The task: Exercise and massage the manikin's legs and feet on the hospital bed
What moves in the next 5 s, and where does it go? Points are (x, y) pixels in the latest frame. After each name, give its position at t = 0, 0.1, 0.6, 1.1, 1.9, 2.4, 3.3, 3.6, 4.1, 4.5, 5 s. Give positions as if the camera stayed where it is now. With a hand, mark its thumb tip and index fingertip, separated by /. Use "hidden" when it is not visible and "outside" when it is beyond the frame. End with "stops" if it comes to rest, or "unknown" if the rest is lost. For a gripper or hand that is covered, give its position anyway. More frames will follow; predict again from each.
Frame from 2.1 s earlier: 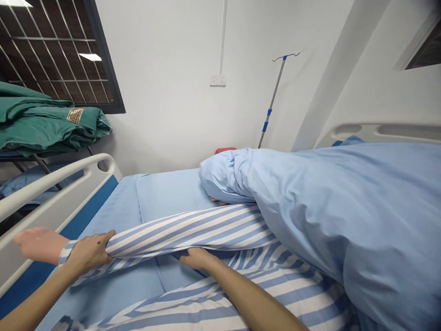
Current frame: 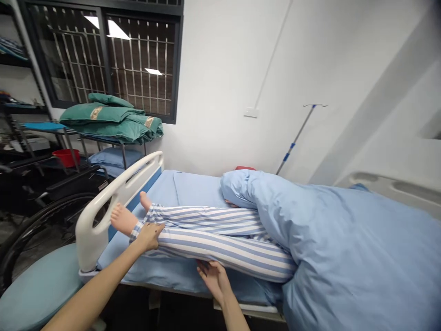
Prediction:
manikin leg in striped pajamas: (210, 248) (209, 245) (217, 226) (212, 232) (205, 241) (216, 232) (203, 241) (202, 246) (211, 236) (216, 231) (207, 235)
left hand: (156, 242)/(166, 226) (161, 244)/(169, 227) (187, 245)/(188, 231) (170, 231)/(177, 217) (157, 238)/(167, 224) (186, 249)/(189, 235) (156, 235)/(167, 222) (152, 239)/(167, 226) unknown
right hand: (211, 263)/(212, 260) (218, 261)/(219, 258) (233, 243)/(233, 238) (231, 251)/(230, 249) (221, 264)/(221, 262) (241, 252)/(240, 245) (224, 261)/(224, 259) (219, 266)/(218, 263) (237, 255)/(233, 251) (241, 248)/(240, 242) (230, 252)/(228, 248)

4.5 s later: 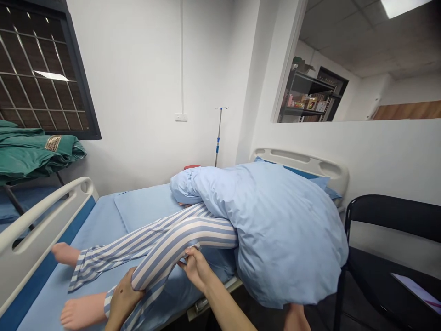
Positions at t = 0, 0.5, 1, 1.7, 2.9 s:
manikin leg in striped pajamas: (172, 244) (162, 254) (155, 271) (154, 278) (159, 280)
left hand: (137, 290)/(140, 272) (105, 294)/(114, 268) (71, 310)/(92, 281) (74, 319)/(98, 292) (80, 328)/(98, 292)
right hand: (187, 253)/(186, 246) (180, 263)/(177, 259) (168, 274)/(163, 272) (164, 280)/(161, 282) (273, 308)/(265, 302)

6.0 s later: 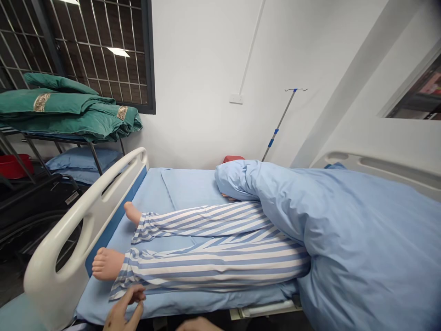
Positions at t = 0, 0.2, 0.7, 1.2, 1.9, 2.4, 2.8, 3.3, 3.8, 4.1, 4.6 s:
left hand: (139, 294)/(141, 285) (129, 274)/(130, 264) (108, 263)/(111, 251) (124, 221)/(126, 212) (127, 212)/(129, 207) (131, 210)/(130, 210) unknown
right hand: (174, 316)/(173, 308) (146, 272)/(146, 256) (124, 225)/(135, 203) (137, 230)/(142, 217) (137, 230)/(140, 217) (134, 231)/(139, 211) (149, 229)/(154, 212) (136, 229)/(142, 209) (148, 225)/(150, 217) (152, 229)/(152, 221) (143, 228)/(141, 221)

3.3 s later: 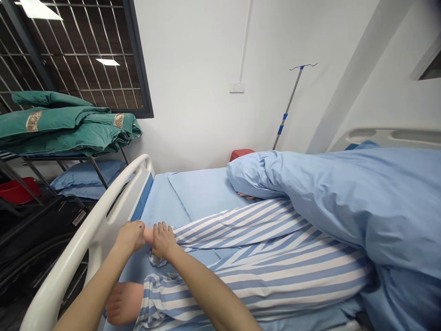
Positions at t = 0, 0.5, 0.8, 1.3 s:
left hand: (138, 237)/(142, 231) (140, 235)/(141, 227) (142, 237)/(140, 233) (160, 248)/(160, 245)
right hand: (150, 251)/(154, 225) (163, 242)/(164, 233) (169, 247)/(167, 237) (159, 248)/(155, 240)

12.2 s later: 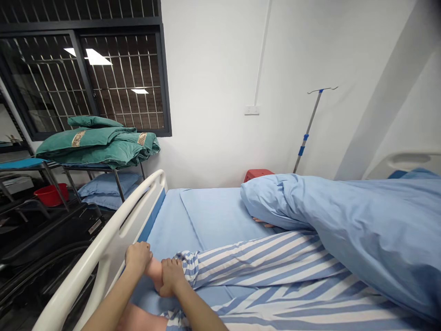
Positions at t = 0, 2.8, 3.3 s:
manikin leg in striped pajamas: (252, 260) (261, 266) (261, 266)
manikin leg in striped pajamas: (269, 314) outside outside
left hand: (149, 249)/(147, 250) (124, 299)/(121, 300) (121, 310)/(117, 311)
right hand: (162, 293)/(163, 266) outside/(158, 316) outside/(159, 322)

